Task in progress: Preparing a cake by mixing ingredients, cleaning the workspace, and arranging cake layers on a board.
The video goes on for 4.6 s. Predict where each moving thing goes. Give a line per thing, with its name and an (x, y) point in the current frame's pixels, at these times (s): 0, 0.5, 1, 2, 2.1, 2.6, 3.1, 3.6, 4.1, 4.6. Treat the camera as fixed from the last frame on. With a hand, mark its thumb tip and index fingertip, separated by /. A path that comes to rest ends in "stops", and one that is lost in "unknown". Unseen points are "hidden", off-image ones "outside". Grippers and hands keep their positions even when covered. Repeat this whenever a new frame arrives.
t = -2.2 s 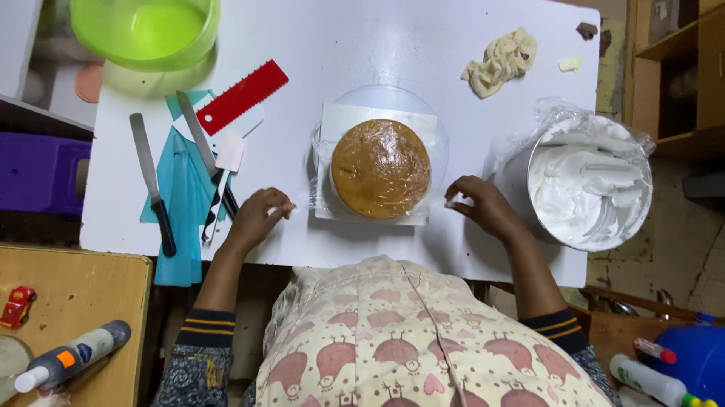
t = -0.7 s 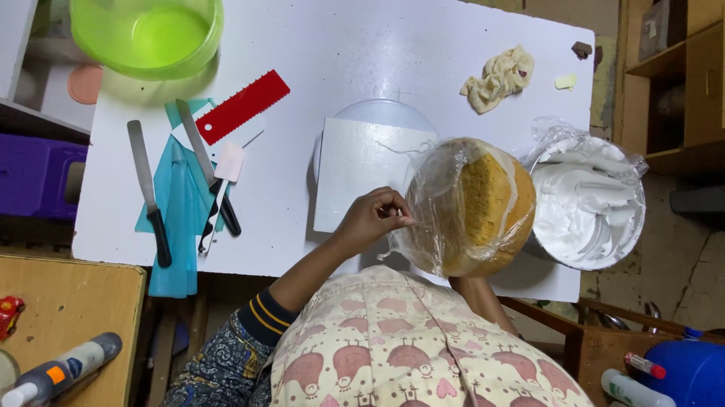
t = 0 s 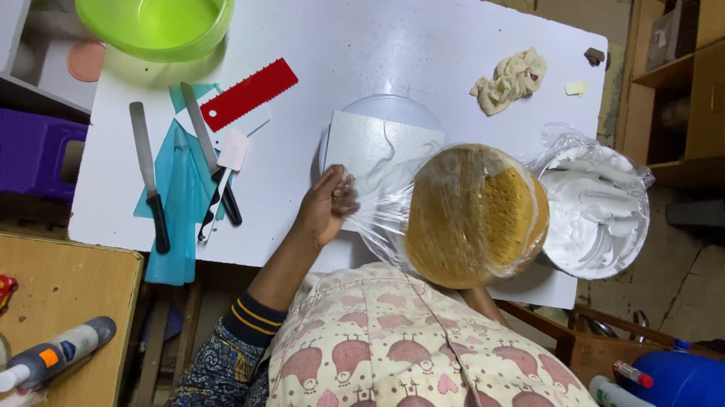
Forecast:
golden cake layer with parchment: (489, 213) (486, 226) (466, 210) (500, 162) (498, 165) (457, 175) (401, 181) (314, 189) (322, 212) (332, 237)
brown-topped cake layer: (447, 230) (442, 242) (491, 257) (552, 205) (551, 207) (505, 203) (435, 187) (371, 193) (335, 198) (338, 173)
clear plastic cling wrap: (402, 209) (377, 206) (373, 242) (403, 250) (395, 248) (339, 243) (363, 254) (409, 193) (422, 235) (372, 255)
left hand: (342, 171)/(342, 179) (327, 184)/(324, 193) (338, 228)/(338, 177) (381, 263)/(383, 256) (374, 264)/(376, 257) (322, 245)/(326, 234) (346, 236)/(371, 164) (327, 228)/(343, 203) (306, 222)/(334, 202) (288, 211)/(324, 191)
right hand: (484, 203)/(462, 196) (471, 203)/(449, 197) (474, 203)/(453, 194) (490, 223)/(469, 211) (487, 226)/(467, 212) (453, 192)/(434, 180) (452, 189)/(431, 175) (421, 202)/(428, 183) (473, 181)/(471, 156) (371, 261)/(373, 259)

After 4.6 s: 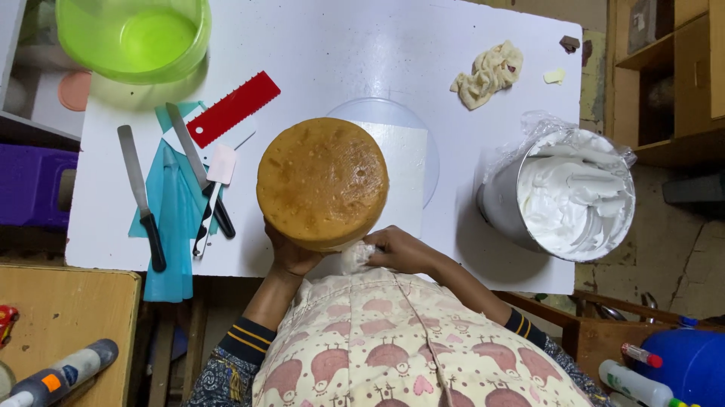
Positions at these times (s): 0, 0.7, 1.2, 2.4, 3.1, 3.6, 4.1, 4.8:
golden cake layer with parchment: (323, 243) (299, 241) (325, 170) (383, 171) (383, 171) (389, 168) (333, 91) (305, 71)
brown-topped cake layer: (323, 180) (319, 183) (362, 179) (380, 217) (380, 217) (380, 217) (380, 217) (377, 183)
clear plastic cling wrap: (355, 257) (527, 283) stops
left hand: (276, 221)/(311, 198) (257, 211)/(303, 190) (331, 233)/(319, 174) (324, 216)/(319, 210) (320, 214)/(317, 210) (379, 177)/(337, 154) (309, 102)/(311, 96) (352, 139)/(341, 131)
right hand: (362, 264)/(364, 262) (532, 262)/(556, 266) (441, 210)/(424, 166) (434, 219)/(439, 203) (421, 228)/(430, 210) (416, 183)/(434, 161) (422, 190)/(438, 169) (404, 202)/(420, 185)

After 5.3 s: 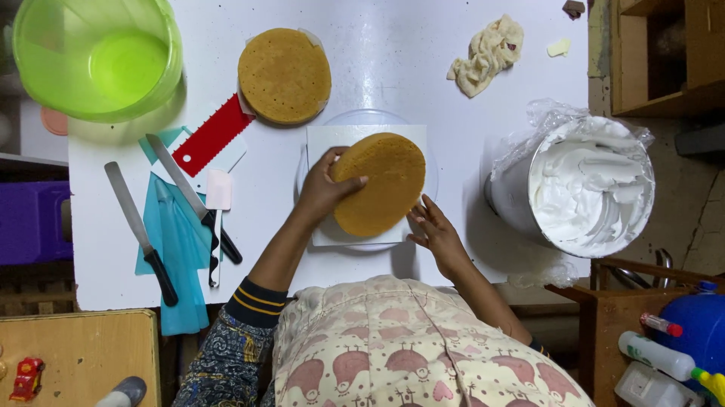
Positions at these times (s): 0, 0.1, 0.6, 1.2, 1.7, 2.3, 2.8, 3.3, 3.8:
brown-topped cake layer: (378, 184) (368, 166) (370, 179) (376, 183) stops
left hand: (367, 184)/(356, 156) (365, 175)/(350, 137) (392, 251)/(396, 194) (316, 206)/(293, 195) (305, 230)/(309, 224) (309, 185)/(314, 179) (303, 143)/(313, 150) (311, 146)/(319, 141) (307, 158)/(314, 154)
right hand: (416, 218)/(425, 194) (416, 220)/(425, 197) (428, 210)/(427, 196) (424, 222)/(427, 195) (442, 201)/(425, 207) (459, 187)/(446, 186) (446, 102)/(414, 121) (346, 100)/(367, 120) (345, 118)/(339, 116)

